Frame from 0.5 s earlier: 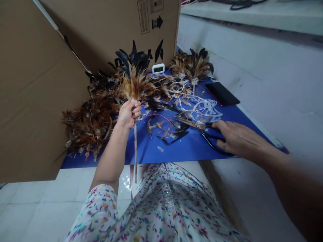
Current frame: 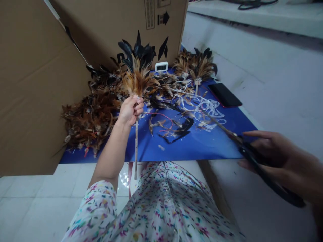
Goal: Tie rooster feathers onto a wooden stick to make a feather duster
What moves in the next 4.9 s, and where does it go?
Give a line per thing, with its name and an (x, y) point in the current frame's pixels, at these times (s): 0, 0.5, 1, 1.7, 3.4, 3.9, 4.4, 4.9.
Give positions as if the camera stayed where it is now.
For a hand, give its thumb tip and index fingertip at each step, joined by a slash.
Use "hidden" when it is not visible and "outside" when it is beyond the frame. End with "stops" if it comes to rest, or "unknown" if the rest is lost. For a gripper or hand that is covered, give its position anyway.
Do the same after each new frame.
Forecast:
large black-handled scissors: (248, 151) (175, 146) (166, 133) (168, 132) (200, 132) stops
single dark feather: hidden hidden hidden hidden (158, 103) (166, 91) hidden hidden
left hand: (140, 95)/(135, 100) (138, 94)/(134, 99) (140, 94)/(136, 100) (144, 96)/(138, 101) (141, 94)/(136, 100) (139, 93)/(134, 100) (135, 93)/(131, 99) (133, 94)/(130, 99)
right hand: (237, 158)/(241, 136) (181, 143)/(163, 141) (170, 121)/(154, 131) (164, 120)/(156, 129) (164, 107)/(165, 105) (166, 101)/(171, 100) (165, 97)/(160, 97) (148, 96)/(145, 96)

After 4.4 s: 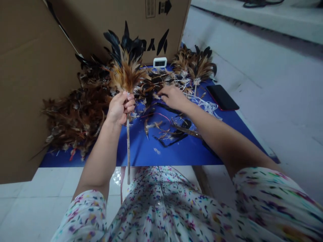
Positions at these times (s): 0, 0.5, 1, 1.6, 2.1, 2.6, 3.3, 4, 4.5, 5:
feather duster on a wooden stick: (127, 83) (126, 84) (128, 85) (129, 86) (133, 88) (138, 87) (143, 92) (143, 91) (143, 93) (144, 96)
brown feather tuft: hidden hidden hidden (153, 94) (161, 82) (156, 86) (154, 89) (154, 89) (153, 90) (154, 94)
left hand: (130, 90)/(126, 96) (128, 90)/(124, 96) (131, 91)/(127, 97) (131, 93)/(128, 98) (133, 95)/(130, 99) (136, 96)/(133, 100) (144, 99)/(138, 103) (146, 98)/(141, 105) (146, 101)/(143, 105) (147, 102)/(144, 106)
right hand: (163, 96)/(157, 95) (145, 94)/(141, 94) (161, 89)/(156, 87) (159, 96)/(157, 96) (156, 95)/(160, 88) (152, 94)/(153, 93) (150, 94)/(151, 91) (150, 93)/(147, 88) (147, 95)/(147, 91) (149, 96)/(147, 93)

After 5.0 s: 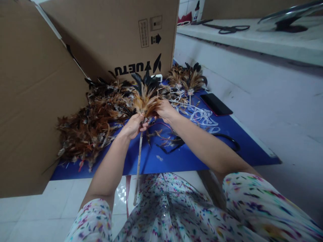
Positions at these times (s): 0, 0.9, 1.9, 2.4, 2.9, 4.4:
feather duster on a wooden stick: (144, 109) (144, 109) (148, 109) (158, 106) (159, 107) (156, 112)
left hand: (148, 114)/(145, 117) (146, 115)/(146, 118) (151, 116)/(151, 120) (156, 122)/(157, 118) (154, 110)/(161, 119) (154, 114)/(160, 120)
right hand: (149, 109)/(147, 106) (143, 115)/(147, 116) (149, 112)/(154, 117) (155, 99)/(150, 103) (160, 97)/(148, 108) (152, 105)/(147, 117)

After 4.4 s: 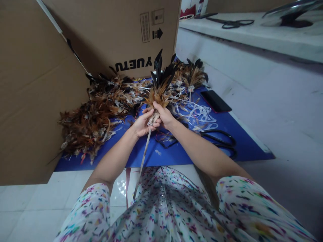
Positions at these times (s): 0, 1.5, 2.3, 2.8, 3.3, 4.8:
feather duster on a wooden stick: (155, 108) (131, 100) (135, 102) (139, 101) stops
small tan feather: hidden (155, 102) (159, 93) (142, 101) (141, 103) hidden
left hand: (153, 110)/(159, 116) (136, 104)/(134, 108) (142, 106)/(138, 111) (143, 106)/(142, 111) (144, 104)/(140, 113) (146, 105)/(143, 110)
right hand: (152, 101)/(147, 112) (158, 104)/(154, 104) (161, 91)/(164, 89) (143, 107)/(139, 108) (141, 110)/(140, 112) (150, 111)/(141, 109)

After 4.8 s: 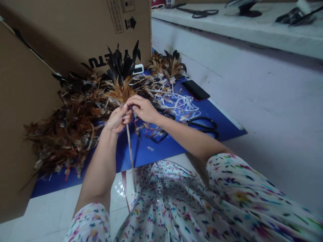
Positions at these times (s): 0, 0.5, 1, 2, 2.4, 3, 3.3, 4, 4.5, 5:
feather duster on a wooden stick: (124, 98) (123, 99) (123, 99) (127, 100) (124, 98) (123, 99) (124, 99) (133, 87) (138, 88) (138, 89)
thin red string: (147, 118) (147, 118) (147, 118) (147, 118) (147, 118) (138, 110) (141, 96) (155, 89) (150, 94) (148, 97)
left hand: (130, 103)/(128, 109) (130, 102)/(125, 110) (129, 102)/(125, 110) (133, 104)/(130, 111) (130, 103)/(128, 109) (130, 103)/(128, 110) (131, 104)/(129, 111) (140, 94)/(133, 103) (144, 95)/(139, 103) (147, 97)/(141, 105)
right hand: (136, 108)/(126, 108) (164, 120)/(162, 119) (167, 120)/(165, 119) (146, 101)/(149, 101) (154, 102)/(152, 101) (147, 111)/(147, 112) (146, 103)/(148, 102) (154, 98)/(150, 99) (147, 100)/(144, 102) (147, 100)/(144, 103)

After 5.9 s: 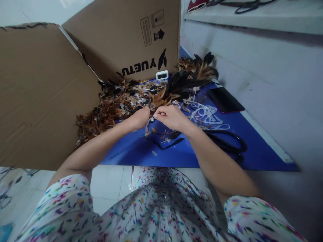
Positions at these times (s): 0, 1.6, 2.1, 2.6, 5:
feather duster on a wooden stick: (159, 103) (147, 101) (154, 107) (161, 113) (152, 108)
thin red string: (153, 114) (143, 113) (146, 118) (148, 120) (149, 116)
left hand: (151, 118)/(148, 114) (146, 112)/(141, 114) (147, 118)/(147, 120) (147, 125)/(150, 127) (151, 114)/(150, 118)
right hand: (155, 115)/(154, 118) (147, 113)/(148, 118) (152, 120)/(153, 124) (152, 121)/(153, 125) (151, 115)/(153, 121)

